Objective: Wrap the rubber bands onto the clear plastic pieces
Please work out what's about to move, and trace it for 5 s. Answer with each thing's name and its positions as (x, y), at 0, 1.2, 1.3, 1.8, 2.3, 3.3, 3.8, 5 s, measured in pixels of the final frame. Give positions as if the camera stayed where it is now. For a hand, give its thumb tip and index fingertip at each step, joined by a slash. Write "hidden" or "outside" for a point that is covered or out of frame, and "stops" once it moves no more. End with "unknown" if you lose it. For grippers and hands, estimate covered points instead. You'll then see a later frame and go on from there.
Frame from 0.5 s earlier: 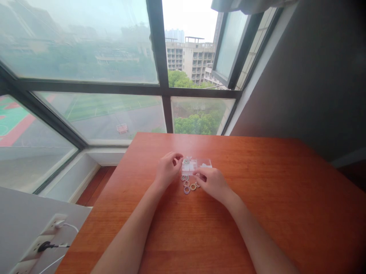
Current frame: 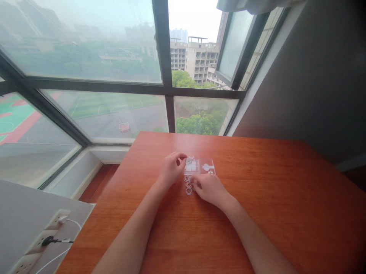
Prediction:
white rubber band: (192, 181) (200, 166) (200, 165) hidden hidden hidden hidden hidden
pale blue rubber band: hidden (194, 181) (194, 181) (194, 181) (194, 181) (199, 171) (200, 169) (201, 168)
left hand: (185, 160)/(187, 160) (199, 167)/(198, 169) (198, 168)/(198, 169) (185, 158)/(185, 159) (184, 158)/(185, 157) (195, 165)/(196, 168) (197, 167)/(199, 167) (201, 169)/(201, 170)
right hand: (196, 183)/(193, 184) (203, 167)/(201, 168) (203, 167)/(202, 168) (203, 168)/(201, 169) (197, 179)/(195, 180) (202, 172)/(200, 172) (202, 172)/(201, 173) (204, 168)/(203, 170)

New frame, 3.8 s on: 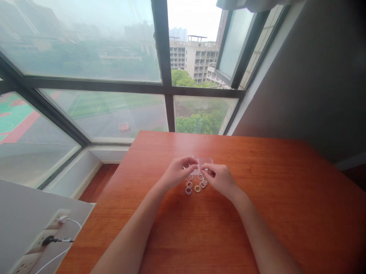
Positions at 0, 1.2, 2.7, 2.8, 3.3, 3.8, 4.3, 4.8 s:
pale pink rubber band: (201, 177) hidden (194, 178) (195, 178) (199, 170) (201, 166) (185, 156) hidden
left hand: (197, 166)/(199, 166) (201, 168)/(201, 169) (185, 157)/(186, 157) (186, 157)/(186, 157) (188, 159)/(189, 159) (201, 168)/(201, 167) (186, 156)/(184, 157) (186, 158)/(187, 159)
right hand: (202, 172)/(201, 172) (204, 167)/(203, 170) (196, 181)/(195, 182) (197, 180)/(197, 183) (200, 172)/(199, 173) (204, 167)/(203, 169) (205, 164)/(204, 165) (205, 164)/(205, 166)

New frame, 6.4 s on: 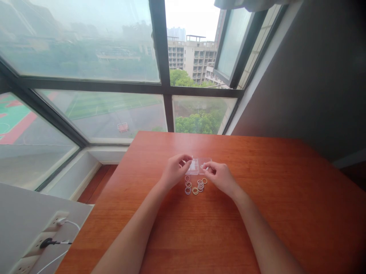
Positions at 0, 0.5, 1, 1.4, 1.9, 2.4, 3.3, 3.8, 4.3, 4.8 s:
pink rubber band: (201, 169) (201, 167) (201, 166) (190, 159) hidden hidden hidden hidden hidden hidden
lavender rubber band: (200, 185) (200, 185) (200, 185) (200, 185) (200, 185) (200, 185) (204, 165) (203, 166) (192, 159) hidden
left hand: (191, 162)/(192, 162) (198, 168)/(199, 167) (197, 169)/(198, 170) (189, 160)/(190, 160) (186, 159)/(188, 158) (186, 160)/(189, 159) (195, 164)/(197, 164) (202, 169)/(202, 170) (190, 160)/(191, 161) (188, 160)/(190, 159)
right hand: (205, 171)/(202, 171) (203, 170)/(203, 170) (205, 168)/(203, 168) (205, 168)/(203, 169) (205, 180)/(202, 182) (204, 188)/(201, 189) (207, 165)/(205, 167) (206, 166)/(204, 167) (205, 169)/(203, 170) (204, 178)/(201, 180)

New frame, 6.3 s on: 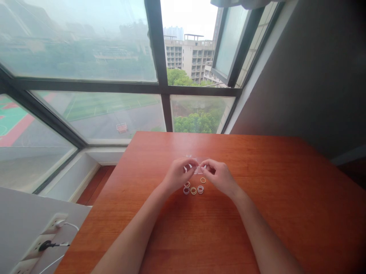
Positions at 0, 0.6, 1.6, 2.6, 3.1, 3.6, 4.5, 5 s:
lavender rubber band: (200, 191) (200, 191) (200, 191) (201, 166) (200, 166) (200, 166) (190, 158) hidden
left hand: (194, 168)/(198, 168) (194, 165)/(195, 165) (187, 160)/(189, 159) (191, 163)/(193, 162) (198, 168)/(199, 169) (196, 167)/(198, 168) (189, 158)/(191, 158) (186, 159)/(189, 159)
right hand: (203, 169)/(201, 170) (203, 166)/(203, 168) (202, 188)/(201, 189) (204, 167)/(203, 168) (203, 167)/(203, 167) (203, 167)/(203, 167) (202, 170)/(201, 171) (203, 187)/(200, 189)

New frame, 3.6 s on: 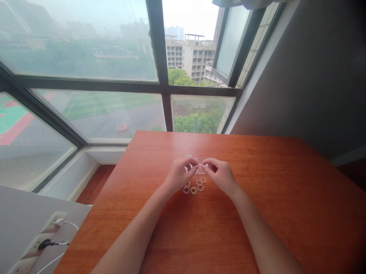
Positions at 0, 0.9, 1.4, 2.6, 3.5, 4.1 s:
lavender rubber band: (200, 166) (191, 158) hidden hidden hidden hidden
white rubber band: (198, 183) (198, 183) (199, 182) (200, 167) (191, 161) hidden
left hand: (197, 167)/(198, 168) (189, 158)/(191, 158) (186, 159)/(189, 159) (189, 163)/(192, 162) (190, 162)/(191, 163) (187, 159)/(188, 158)
right hand: (203, 167)/(203, 167) (203, 170)/(201, 171) (203, 187)/(200, 188) (203, 171)/(200, 171) (203, 170)/(201, 169) (205, 179)/(201, 181)

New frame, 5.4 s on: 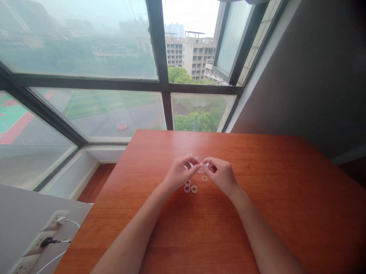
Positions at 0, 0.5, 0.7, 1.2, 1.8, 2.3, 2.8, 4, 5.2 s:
pale pink rubber band: (202, 165) (201, 165) (193, 160) (192, 157) hidden hidden hidden hidden hidden
left hand: (200, 166)/(199, 167) (198, 165)/(198, 167) (193, 161)/(193, 162) (191, 157)/(192, 155) (184, 156)/(186, 156) (184, 157)/(186, 157) (184, 157)/(187, 157) (192, 163)/(193, 166) (183, 162)/(185, 162)
right hand: (204, 165)/(204, 166) (205, 165)/(204, 166) (206, 164)/(205, 165) (204, 166)/(203, 166) (202, 170)/(200, 171) (199, 177)/(196, 179) (193, 186)/(191, 188) (199, 171)/(197, 171) (199, 173)/(196, 173)

